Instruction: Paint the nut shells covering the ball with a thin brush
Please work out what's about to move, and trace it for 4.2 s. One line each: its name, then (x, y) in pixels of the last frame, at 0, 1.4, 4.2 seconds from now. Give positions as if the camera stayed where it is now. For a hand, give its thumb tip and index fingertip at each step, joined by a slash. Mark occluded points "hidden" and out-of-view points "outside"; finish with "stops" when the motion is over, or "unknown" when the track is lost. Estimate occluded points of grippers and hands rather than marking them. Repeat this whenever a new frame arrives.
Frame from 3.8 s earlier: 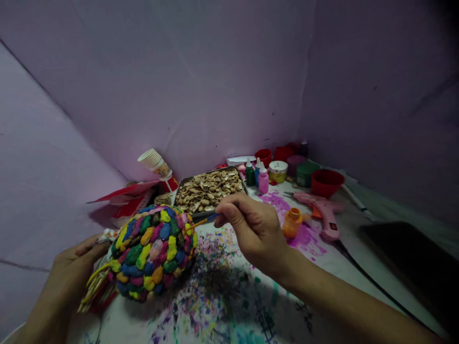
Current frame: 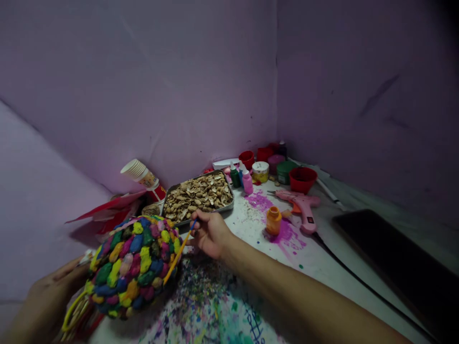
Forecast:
ball covered in colorful painted nut shells: (134, 266) (148, 267) (138, 259)
thin blue and orange paintbrush: (181, 249) (189, 215) (196, 213)
left hand: (99, 262)/(100, 259) (101, 263)/(119, 254) (96, 269)/(97, 272)
right hand: (194, 208)/(188, 212) (202, 189)/(213, 193) (230, 157)/(218, 182)

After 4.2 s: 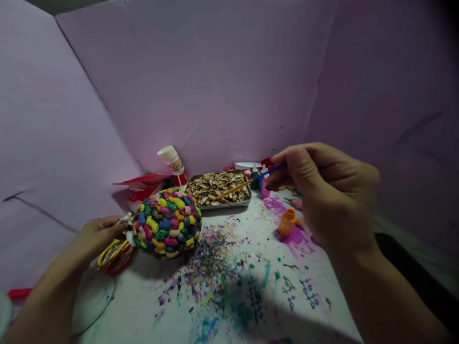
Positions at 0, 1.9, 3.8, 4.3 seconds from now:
thin blue and orange paintbrush: (249, 183) (234, 180) (213, 201) (225, 192)
right hand: (286, 147)/(273, 163) (267, 154)/(262, 165) (246, 172)/(241, 179) (258, 160)/(258, 168)

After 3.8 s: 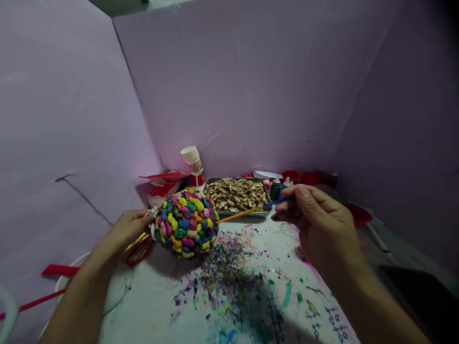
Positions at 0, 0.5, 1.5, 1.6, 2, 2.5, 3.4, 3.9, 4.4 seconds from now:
thin blue and orange paintbrush: (252, 211) (269, 204) (257, 185) (257, 180) (258, 177) (256, 185) (245, 199) stops
left hand: (166, 218)/(159, 224) (164, 215)/(162, 223) (167, 214)/(163, 220) (165, 213)/(163, 220) (168, 211)/(163, 221) (171, 203)/(165, 217) (172, 205)/(161, 216) (172, 206)/(161, 215) (168, 209)/(159, 216)
right hand: (295, 188)/(285, 193) (318, 179)/(307, 185) (285, 192)/(277, 190) (277, 198)/(270, 192) (260, 211)/(257, 197) (282, 180)/(270, 184) (267, 192)/(257, 199) (267, 193)/(258, 201) (264, 196)/(255, 203)

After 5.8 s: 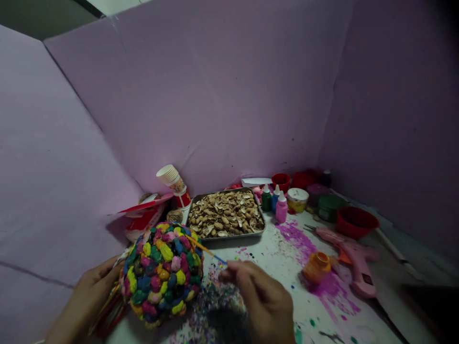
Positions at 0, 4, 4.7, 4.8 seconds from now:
thin blue and orange paintbrush: (209, 252) (231, 231) (223, 235) (220, 236)
left hand: (140, 259)/(132, 265) (115, 257)/(116, 258) stops
right hand: (238, 270)/(226, 268) (221, 263)/(220, 260) (217, 272)/(211, 263) (217, 272)/(212, 263)

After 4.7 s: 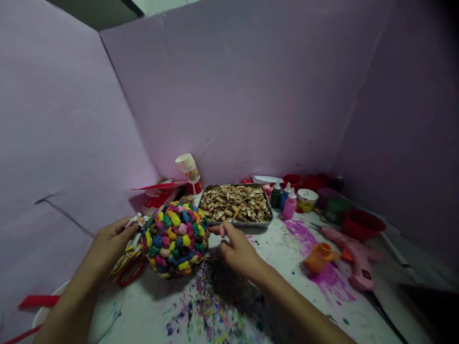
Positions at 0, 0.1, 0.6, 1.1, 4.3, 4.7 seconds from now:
ball covered in colorful painted nut shells: (176, 239) (173, 240) (169, 244) (181, 243) hidden (173, 257)
left hand: (142, 221)/(144, 223) (140, 222)/(143, 224) (135, 225)/(133, 229) (150, 239)/(152, 237) unknown
right hand: (226, 248)/(223, 238) (225, 248)/(223, 238) (220, 256)/(217, 246) (227, 254)/(226, 255) (229, 282)/(230, 279) (226, 270)/(222, 278)

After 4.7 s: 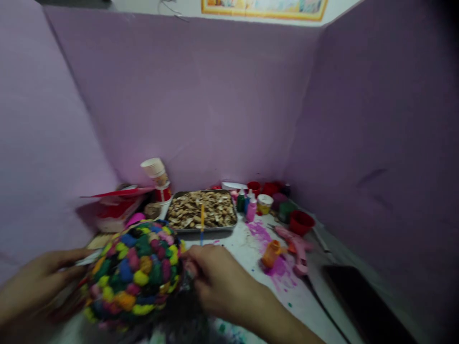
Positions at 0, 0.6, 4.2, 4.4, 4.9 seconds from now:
ball covered in colorful painted nut shells: (135, 273) (141, 273) (149, 261) (149, 260) (149, 257)
thin blue and orange paintbrush: (202, 229) (208, 222) (244, 197) (213, 200) (201, 203)
left hand: (107, 265)/(102, 271) (101, 269)/(109, 265) (126, 249)/(125, 250) stops
right hand: (191, 277)/(187, 286) (203, 264)/(204, 273) (275, 222)/(266, 212) (226, 230)/(216, 220) (207, 223)/(198, 212)

